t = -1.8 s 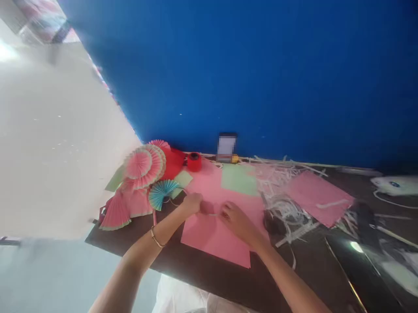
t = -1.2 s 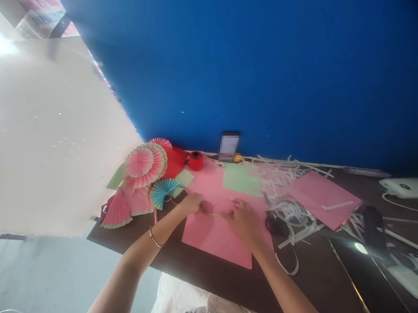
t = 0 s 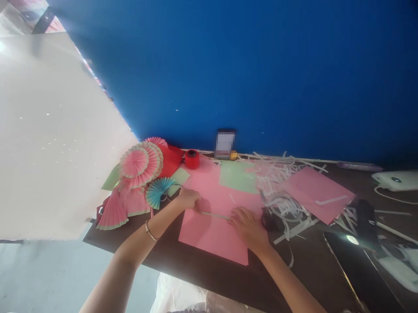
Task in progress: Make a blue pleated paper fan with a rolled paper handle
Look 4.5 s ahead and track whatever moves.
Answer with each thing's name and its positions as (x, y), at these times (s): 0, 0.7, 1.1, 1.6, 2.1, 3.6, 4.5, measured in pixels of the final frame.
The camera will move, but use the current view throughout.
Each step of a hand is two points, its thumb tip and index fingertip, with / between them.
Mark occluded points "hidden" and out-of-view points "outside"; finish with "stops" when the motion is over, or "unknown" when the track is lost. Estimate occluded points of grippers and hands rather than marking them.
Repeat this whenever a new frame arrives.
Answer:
thin rolled green paper strip: (214, 215) (215, 214) (220, 212) (229, 214) (225, 215) (224, 214) (212, 226)
left hand: (200, 215)/(196, 207) (200, 215)/(194, 207) (208, 211)/(210, 204) (221, 214)/(223, 217) (220, 220)/(220, 221) (224, 216)/(224, 219) (225, 214)/(223, 214)
right hand: (230, 220)/(229, 221) (231, 214)/(235, 219) (234, 214)/(231, 215) (238, 205)/(236, 210) (230, 207)/(232, 215) (227, 211)/(226, 217) (231, 203)/(232, 212)

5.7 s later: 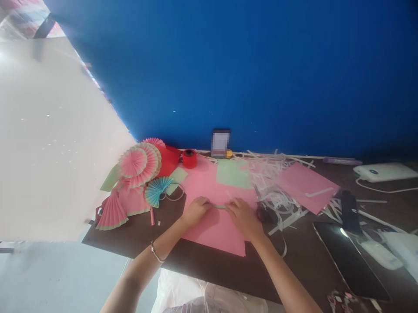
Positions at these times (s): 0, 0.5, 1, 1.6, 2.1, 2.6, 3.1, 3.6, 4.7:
thin rolled green paper strip: (220, 207) (218, 208) (214, 207) (211, 206) (210, 206) (208, 204) (206, 205) stops
left hand: (208, 208)/(215, 207) (208, 211)/(210, 212) (206, 210)/(211, 208) (202, 208)/(206, 207) (202, 204)/(206, 204) (205, 202)/(206, 204) (201, 204)/(202, 204) (200, 205)/(200, 205) (200, 205)/(197, 205)
right hand: (229, 208)/(224, 208) (225, 213)/(222, 214) (218, 209)/(218, 212) (214, 207)/(216, 210) (213, 204)/(216, 209) (210, 203)/(212, 207) stops

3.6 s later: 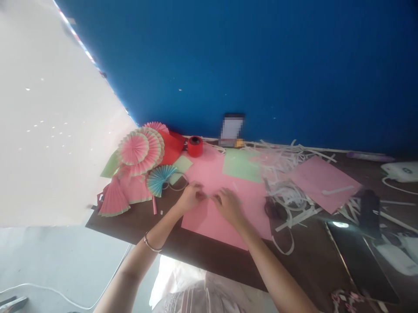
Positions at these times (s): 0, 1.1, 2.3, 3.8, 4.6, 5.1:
thin rolled green paper strip: (210, 197) (209, 197) (209, 195) (216, 197) (219, 199) (220, 199)
left hand: (205, 196)/(205, 197) (204, 196)/(201, 196) (204, 193)/(200, 190) (210, 194)/(200, 190) (213, 195)/(203, 190) (214, 195)/(204, 191)
right hand: (213, 195)/(214, 200) (213, 194)/(214, 199) (210, 193)/(215, 199) (218, 194)/(221, 196) (222, 196)/(225, 202) (224, 197)/(227, 203)

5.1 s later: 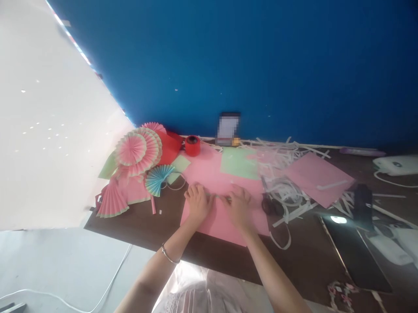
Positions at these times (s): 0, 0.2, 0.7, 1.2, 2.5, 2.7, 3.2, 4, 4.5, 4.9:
thin rolled green paper strip: (218, 197) (218, 197) (220, 197) (220, 197) (225, 198) (224, 197) (226, 198) stops
left hand: (212, 193)/(202, 189) (211, 193)/(202, 190) (213, 193)/(204, 190) (212, 193)/(205, 191) (216, 194)/(210, 192) (216, 194)/(210, 192) (219, 195)/(212, 191) stops
right hand: (222, 195)/(225, 201) (222, 194)/(226, 199) (225, 195)/(228, 201) (224, 193)/(228, 200) (231, 196)/(233, 202) (231, 196)/(233, 202) (233, 196)/(235, 203) (237, 197)/(239, 204) (248, 196)/(247, 199) (240, 195)/(243, 200)

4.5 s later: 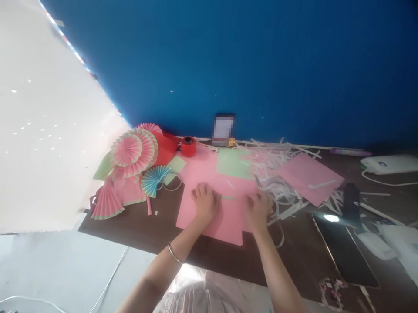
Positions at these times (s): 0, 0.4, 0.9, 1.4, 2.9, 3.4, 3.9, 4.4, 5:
thin rolled green paper strip: (224, 197) (225, 197) (224, 197) (224, 196) (225, 204) (222, 210) (205, 218) (207, 219) (208, 230)
left hand: (216, 194)/(211, 192) (216, 194)/(211, 191) (216, 194)/(212, 192) (216, 194)/(214, 191) (227, 206)/(225, 209) (223, 212)/(223, 213) (221, 213)/(222, 215) (224, 216)/(220, 217) (224, 223)/(221, 221)
right hand: (243, 195)/(242, 198) (235, 195)/(238, 199) (234, 196)/(237, 202) (234, 195)/(236, 195) (228, 204)/(227, 205) (228, 209)/(229, 212) (228, 209)/(227, 211) (226, 208)/(226, 207) (222, 208)/(228, 219)

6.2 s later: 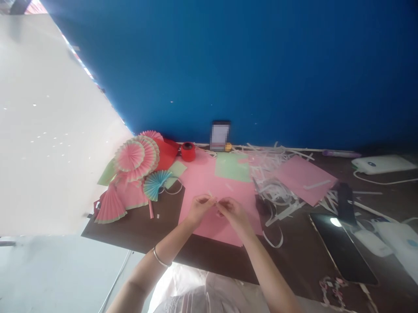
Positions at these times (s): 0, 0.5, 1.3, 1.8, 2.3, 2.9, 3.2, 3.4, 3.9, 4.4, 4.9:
left hand: (216, 198)/(216, 204) (216, 197)/(216, 204) (218, 198)/(216, 197) (217, 199)/(216, 196) (219, 201)/(219, 198) (215, 197)/(216, 202) (216, 197)/(216, 194) (217, 196)/(215, 193) (215, 197)/(214, 199) (213, 195)/(212, 195) (215, 198)/(216, 202)
right hand: (216, 201)/(219, 206) (216, 201)/(219, 206) (225, 202)/(223, 204) (224, 204)/(221, 202) (224, 206)/(221, 209) (221, 206)/(215, 206) (217, 205)/(216, 209) (215, 205)/(218, 211) (215, 208)/(215, 212) (216, 208)/(214, 209) (221, 208)/(213, 206)

